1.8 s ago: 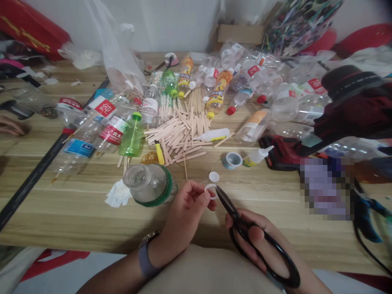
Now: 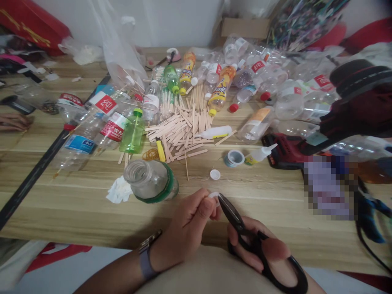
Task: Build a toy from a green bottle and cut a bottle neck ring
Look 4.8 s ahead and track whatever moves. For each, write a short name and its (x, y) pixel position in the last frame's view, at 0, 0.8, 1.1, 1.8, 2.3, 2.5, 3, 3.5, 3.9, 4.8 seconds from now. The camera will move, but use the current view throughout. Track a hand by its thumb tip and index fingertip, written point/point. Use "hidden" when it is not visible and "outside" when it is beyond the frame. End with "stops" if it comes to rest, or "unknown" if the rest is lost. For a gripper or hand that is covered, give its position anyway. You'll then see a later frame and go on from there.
black scissors: (250, 237) (265, 237) (259, 241) (259, 240) (260, 242) (260, 238) (258, 235) (254, 241) (256, 224) (248, 215)
white plastic bottle neck ring: (214, 196) (209, 200) (212, 198) (214, 204) (215, 205) (215, 199) (212, 195) (210, 198) stops
left hand: (211, 196)/(211, 220) (203, 191)/(200, 217) (205, 193)/(206, 217) (210, 198)/(204, 223) (210, 197)/(205, 224) (213, 197)/(211, 215) (213, 196)/(219, 200) (209, 197)/(211, 210) (215, 195)/(210, 216) (214, 196)/(211, 224)
right hand: (286, 247)/(227, 245) (312, 258)/(237, 235) (298, 257)/(231, 245) (293, 239)/(236, 253) (289, 238)/(237, 257) (286, 227)/(242, 256) (274, 214)/(246, 251) (250, 253)/(235, 245) (237, 228)/(239, 207) (239, 219)/(238, 203)

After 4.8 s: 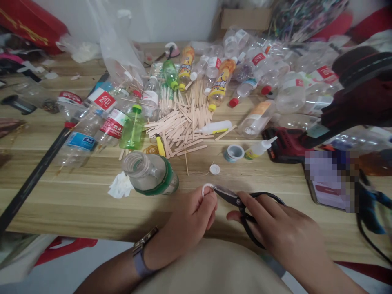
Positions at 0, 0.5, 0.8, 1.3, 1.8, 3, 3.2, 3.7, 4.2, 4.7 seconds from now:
black scissors: (247, 207) (247, 217) (256, 228) (244, 219) (243, 214) (243, 211) (253, 227) (243, 212) (244, 213) (245, 216)
white plastic bottle neck ring: (208, 189) (208, 192) (209, 198) (206, 193) (208, 193) stops
left hand: (214, 189)/(210, 216) (214, 193)/(210, 221) (215, 203)/(201, 227) (214, 196)/(208, 224) (214, 193)/(209, 219) (214, 196)/(209, 223) (215, 201)/(205, 228) (215, 198)/(209, 221) (215, 200)/(208, 225) (214, 198)/(208, 225)
right hand: (238, 211)/(237, 196) (235, 218)/(233, 209) (250, 235)/(235, 238) (229, 223)/(231, 210) (230, 221)/(234, 203) (235, 220)/(235, 201) (237, 234)/(236, 228) (230, 218)/(235, 201) (235, 215)/(238, 202) (238, 221)/(237, 205)

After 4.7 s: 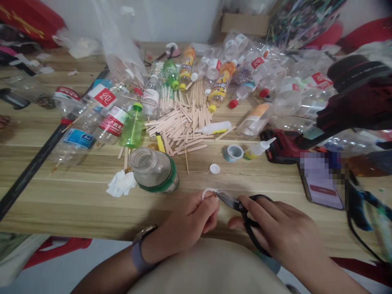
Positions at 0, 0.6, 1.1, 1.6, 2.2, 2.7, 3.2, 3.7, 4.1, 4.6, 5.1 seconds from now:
black scissors: (247, 212) (247, 216) (246, 214) (248, 221) (249, 218) (247, 215) (260, 199) (269, 189) stops
white plastic bottle neck ring: (209, 194) (208, 192) (209, 194) (211, 196) (210, 194) (209, 194) (211, 193) (226, 206) (226, 205) (226, 202) (227, 209)
left hand: (216, 196)/(210, 222) (216, 196)/(206, 221) (216, 196)/(209, 224) (218, 198)/(210, 225) (218, 198)/(210, 223) (216, 196)/(211, 221) (220, 194)/(209, 222) (235, 207)/(224, 228) (228, 205)/(222, 204) (226, 215)/(232, 209) (220, 213)/(227, 221)
right hand: (240, 218)/(238, 203) (232, 230)/(233, 211) (239, 213)/(237, 203) (237, 228)/(236, 212) (234, 229)/(235, 209) (239, 214)/(237, 203) (258, 201)/(251, 188) (245, 209)/(235, 208) (227, 207)/(228, 215) (223, 211)/(230, 221) (222, 217)/(227, 233)

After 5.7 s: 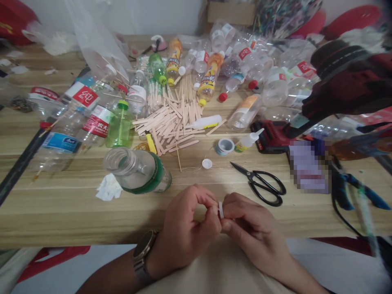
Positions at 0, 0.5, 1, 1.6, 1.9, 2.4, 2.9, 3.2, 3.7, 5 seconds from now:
white plastic bottle neck ring: (220, 210) (219, 202) (221, 214) (226, 215) (214, 203) (218, 217) (233, 213) (228, 212) (215, 202) (228, 183)
left hand: (211, 207)/(213, 211) (210, 204)/(217, 206) (215, 218)/(216, 237) (201, 199)/(204, 209) (206, 203)/(209, 213) (207, 198)/(202, 216) (200, 199)/(195, 212) (211, 205)/(216, 214) (206, 205)/(207, 218) (203, 189)/(209, 199)
right hand: (219, 219)/(220, 231) (219, 208)/(218, 221) (219, 218)/(235, 239) (235, 227)/(233, 242) (207, 205)/(220, 227) (217, 223)/(238, 238) (244, 218)/(248, 249) (233, 220)/(234, 244) (215, 206)/(223, 229) (225, 190)/(221, 196)

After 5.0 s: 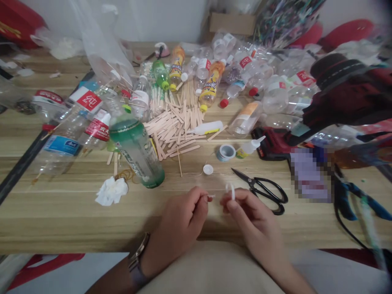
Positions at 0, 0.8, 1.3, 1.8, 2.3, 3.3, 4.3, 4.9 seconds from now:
white plastic bottle neck ring: (231, 191) (283, 165) (274, 168) (267, 170) stops
open bottle with green label: (133, 147) (148, 139) (150, 140) (154, 163) (174, 151) (209, 132) stops
white bottle cap: (208, 169) (208, 169) (208, 169) (209, 169) (215, 175) (199, 187) (193, 189) (195, 199)
crumpled white tissue: (111, 191) (111, 191) (111, 191) (111, 191) (111, 191) (118, 189) (138, 187) (190, 204)
left hand: (205, 197)/(211, 207) (163, 156)/(147, 140) (155, 156)/(135, 133) (173, 177)/(156, 158) unknown
right hand: (228, 199)/(224, 204) (280, 167)/(276, 168) (277, 170)/(276, 170) (210, 176)/(208, 163) (212, 178)/(211, 174) (197, 190)/(194, 183) (193, 194)/(187, 185) (190, 205)/(188, 195)

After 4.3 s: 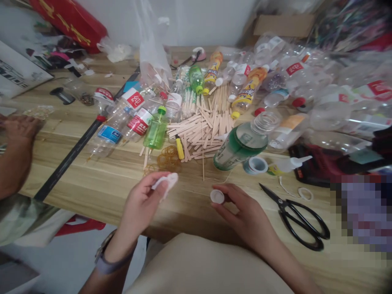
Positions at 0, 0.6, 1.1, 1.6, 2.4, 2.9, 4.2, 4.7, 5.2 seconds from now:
white bottle cap: (217, 196) (220, 207) (221, 209) (219, 208) (228, 204) (225, 205) (233, 206) (230, 208) (227, 215)
crumpled white tissue: (167, 182) (215, 211) (208, 205) hidden hidden (213, 198) (212, 203) (225, 203) (216, 208)
left hand: (167, 179)/(167, 175) (211, 211)/(223, 210) (214, 204)/(208, 210) (210, 204)/(210, 216) (218, 206)/(225, 203) (211, 198)/(214, 204) (215, 202)/(219, 201) (214, 202)/(221, 217) (222, 214)/(204, 208)
right hand: (216, 201)/(210, 190) (214, 211)/(211, 200) (222, 212)/(212, 204) (213, 209)/(213, 207) (222, 214)/(222, 198) (217, 209)/(219, 200) (238, 214)/(228, 198) (222, 216)/(227, 204) (220, 225)/(222, 209)

